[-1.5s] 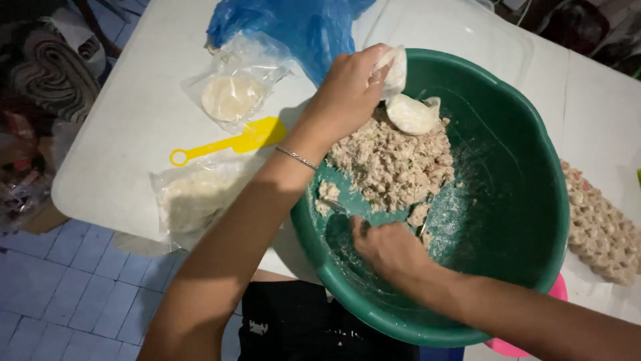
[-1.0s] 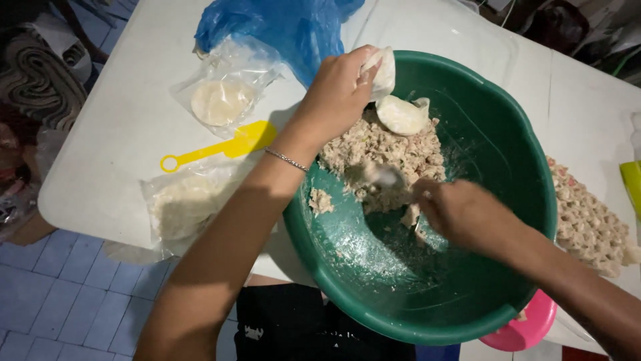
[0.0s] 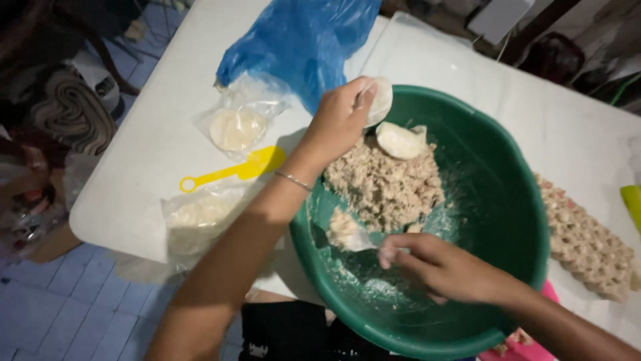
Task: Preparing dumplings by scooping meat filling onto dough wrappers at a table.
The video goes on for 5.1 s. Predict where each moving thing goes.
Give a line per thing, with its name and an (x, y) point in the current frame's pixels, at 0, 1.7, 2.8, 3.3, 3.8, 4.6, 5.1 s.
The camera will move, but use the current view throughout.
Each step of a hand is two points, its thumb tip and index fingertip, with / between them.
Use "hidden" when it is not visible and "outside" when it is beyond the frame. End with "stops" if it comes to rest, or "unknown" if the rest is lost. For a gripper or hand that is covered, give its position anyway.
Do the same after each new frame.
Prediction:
metal spoon: (365, 243) (451, 227) (457, 264) (458, 244) (448, 246) (443, 246) (413, 213)
dumpling wrapper with meat filling: (377, 100) (418, 234) (396, 219) (408, 228) (399, 229) (403, 226) (336, 194)
left hand: (376, 89)/(383, 83) (397, 236)/(391, 219) (397, 230)/(425, 207) (412, 233)/(435, 216) (410, 246)/(441, 225) (414, 241)/(425, 232) (355, 231)/(357, 195)
right hand: (388, 252)/(387, 273) (453, 269)/(471, 273) (501, 315)/(484, 295) (491, 292)/(492, 289) (485, 282)/(490, 297) (474, 285)/(479, 290) (437, 236)/(425, 241)

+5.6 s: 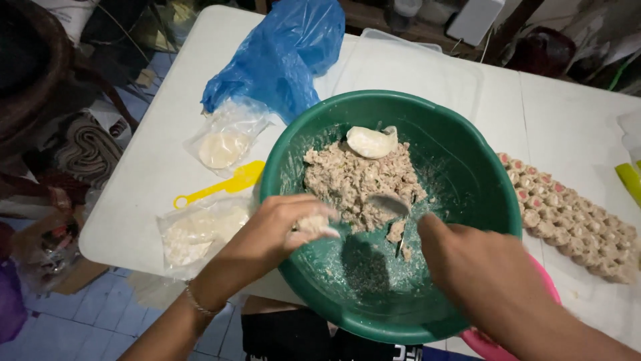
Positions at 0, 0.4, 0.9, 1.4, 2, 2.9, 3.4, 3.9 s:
metal spoon: (395, 208) (368, 239) (366, 218) (394, 203) (367, 221) (394, 217) (378, 236) (384, 229)
dumpling wrapper with meat filling: (311, 224) (329, 231) (338, 213) (341, 192) (345, 210) (354, 206) (337, 204) (340, 222)
left hand: (325, 240)/(336, 218) (350, 243)/(355, 230) (370, 249)/(365, 213) (357, 219)/(361, 185) (364, 240)/(374, 215) (368, 240)/(377, 207) (355, 238)/(350, 190) (374, 243)/(368, 238)
right hand: (440, 257)/(431, 234) (405, 271)/(400, 266) (404, 257)/(404, 244) (427, 236)/(426, 241) (403, 257)/(413, 253) (422, 256)/(434, 268) (404, 248)/(406, 253) (391, 245)/(389, 215)

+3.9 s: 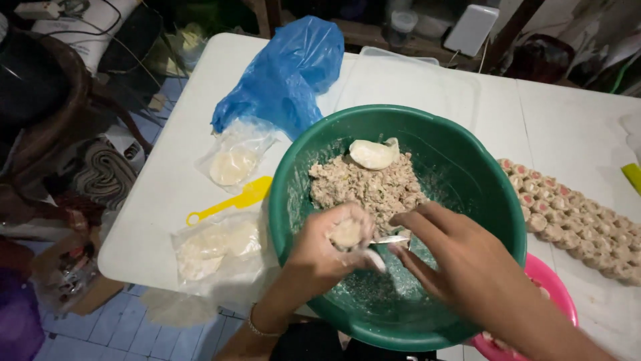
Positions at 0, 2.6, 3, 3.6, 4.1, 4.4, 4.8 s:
metal spoon: (389, 239) (346, 246) stops
dumpling wrapper with meat filling: (346, 233) (493, 216) (493, 216) (493, 216) (512, 207) (529, 200) (382, 167)
right hand: (394, 254)/(391, 224) (562, 247)/(567, 225) (568, 336)/(568, 324) (581, 319)/(583, 305) (479, 219)/(483, 220) (528, 224)/(539, 181) (438, 199)/(438, 192)

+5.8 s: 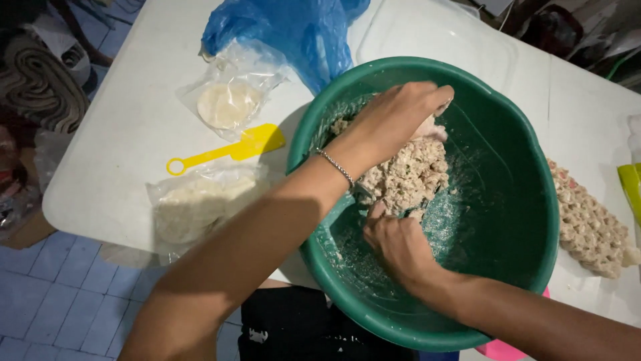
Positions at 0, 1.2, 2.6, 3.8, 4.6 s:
metal spoon: (365, 199) (536, 210) (495, 229) (435, 241) hidden
dumpling wrapper with meat filling: (428, 125) (486, 177) (480, 212) (476, 219) (540, 271)
left hand: (444, 130)/(438, 115) (513, 220)/(514, 191) (484, 247)/(511, 206) (550, 292)/(515, 238) (526, 163)/(560, 190)
right hand: (389, 233)/(386, 209) (580, 241)/(575, 283) (543, 281)/(540, 290) (429, 223)/(440, 230) (532, 295)/(555, 263)

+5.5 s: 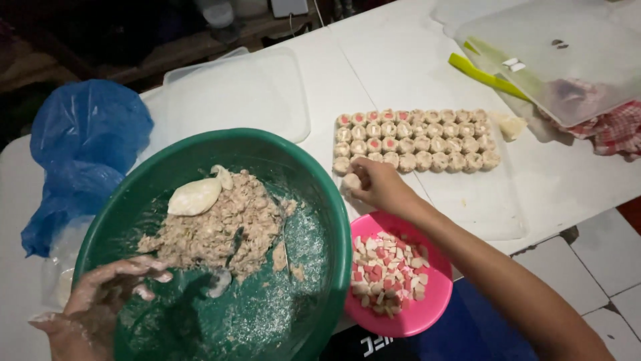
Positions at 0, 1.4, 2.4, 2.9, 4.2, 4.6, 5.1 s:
metal spoon: (228, 263) (228, 263) (196, 289) (172, 243) (203, 288) (219, 260) (197, 316)
round dough wrapper: hidden hidden (141, 187) (121, 186) (129, 184) (106, 195) (87, 188)
left hand: (42, 303)/(138, 261) (206, 224)/(204, 204) (127, 178)/(131, 170) (103, 177)/(106, 162) (108, 174)/(131, 190) (93, 182)/(97, 208) (65, 187)/(85, 165)
right hand: (348, 192)/(347, 180) (246, 225)/(216, 197) (193, 302)/(213, 293) (160, 244)/(218, 286) (217, 304)/(212, 294) (238, 273)/(219, 277) (198, 322)/(206, 336)

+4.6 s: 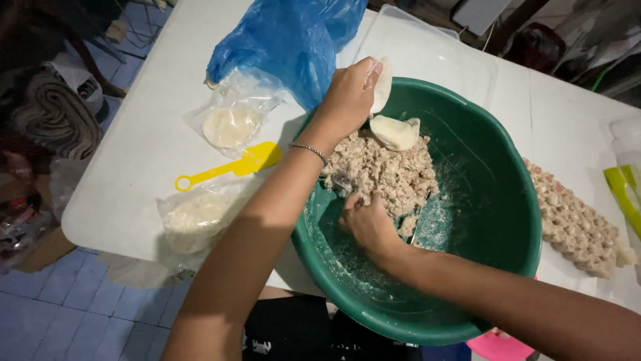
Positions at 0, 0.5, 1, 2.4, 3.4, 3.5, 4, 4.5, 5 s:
metal spoon: (346, 193) (359, 233) (450, 227) (407, 224) (440, 260) (436, 242) (425, 175) (411, 189) (430, 218)
round dough wrapper: (381, 86) (389, 72) (433, 232) (350, 140) (373, 205) (343, 182) (358, 166) (375, 187) (374, 198)
left hand: (380, 67)/(363, 91) (393, 62)/(396, 52) (416, 201)/(429, 202) (339, 116)/(337, 109) (364, 211)/(373, 193) (334, 170)/(346, 165) (366, 155)/(361, 144) (335, 165)/(362, 155) (356, 189)/(353, 181)
right hand: (372, 217)/(345, 207) (388, 242)/(376, 256) (482, 245)/(502, 272) (437, 249)/(424, 258) (470, 283)/(468, 310) (463, 274)/(462, 296) (444, 218)/(446, 212) (452, 219)/(444, 244) (467, 253)/(473, 265)

